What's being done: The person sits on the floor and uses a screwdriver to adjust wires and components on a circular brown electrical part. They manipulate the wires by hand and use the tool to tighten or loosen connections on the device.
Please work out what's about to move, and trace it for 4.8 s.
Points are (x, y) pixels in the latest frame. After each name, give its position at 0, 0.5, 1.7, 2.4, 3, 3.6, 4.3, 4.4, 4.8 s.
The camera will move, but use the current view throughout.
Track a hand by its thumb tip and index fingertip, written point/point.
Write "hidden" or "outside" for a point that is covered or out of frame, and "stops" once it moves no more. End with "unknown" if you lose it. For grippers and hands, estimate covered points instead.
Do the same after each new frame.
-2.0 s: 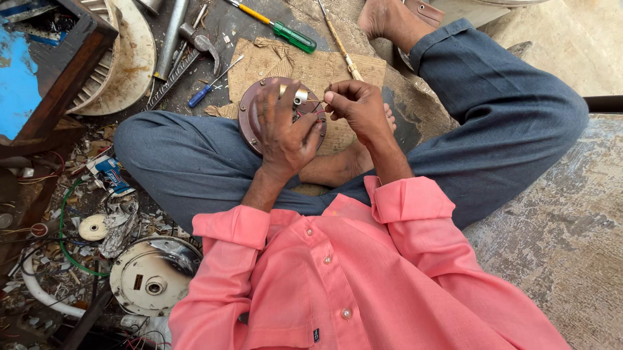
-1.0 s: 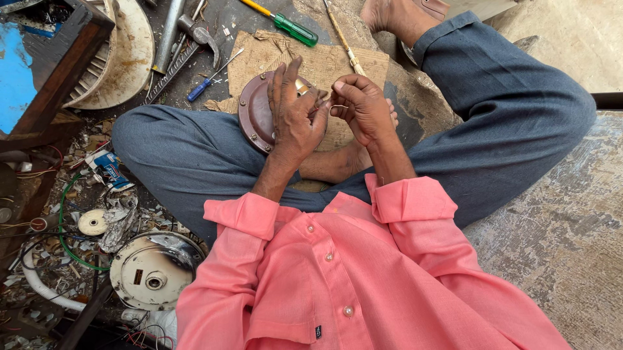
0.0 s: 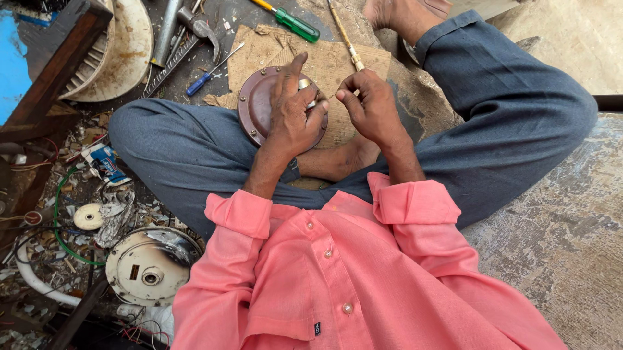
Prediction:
thin red and black motor wires: (326, 100) (315, 116) (320, 113) stops
left hand: (325, 108)/(317, 97) (308, 123)/(306, 114) (318, 117)/(314, 110) (317, 117)/(313, 108) (324, 118)/(319, 113) (322, 117)/(320, 110) (264, 94)/(256, 80) (253, 93)/(247, 80) (265, 94)/(260, 84)
right hand: (339, 94)/(346, 93) (337, 116)/(339, 115) (326, 118)/(327, 110) (327, 115)/(335, 115) (329, 115)/(334, 118) (323, 117)/(323, 107) (342, 109)/(343, 113) stops

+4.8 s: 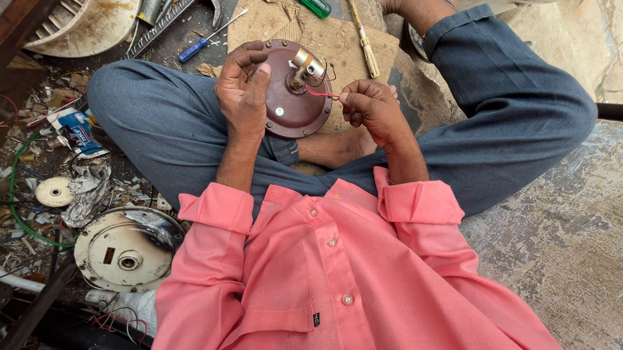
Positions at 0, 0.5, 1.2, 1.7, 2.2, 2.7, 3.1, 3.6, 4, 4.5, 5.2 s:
left hand: (268, 70)/(263, 58) (327, 108)/(330, 100) (316, 98)/(315, 93) (321, 101)/(320, 85) (299, 86)/(295, 79) (323, 86)/(323, 77) (324, 84)/(322, 83) (324, 97)/(327, 89) (324, 99)/(327, 90) (326, 102)/(327, 92) (330, 99)/(331, 90)
right hand: (344, 96)/(345, 100) (340, 100)/(342, 104) (347, 97)/(349, 96) (354, 89)/(353, 89) (354, 93)/(355, 95) (342, 106)/(342, 106) (342, 106)/(344, 104) (341, 96)/(343, 88) (340, 97)/(343, 91) (338, 97)/(341, 90) (344, 107)/(347, 101)

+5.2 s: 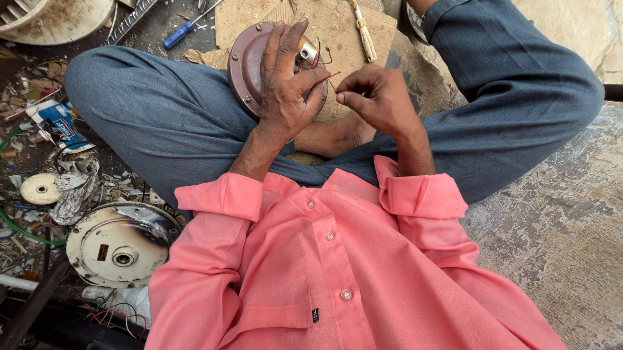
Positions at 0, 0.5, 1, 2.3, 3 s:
right hand: (341, 93)/(343, 87) (340, 83)/(341, 77) (339, 85)/(342, 87) (341, 84)/(343, 75) (344, 83)/(348, 68)

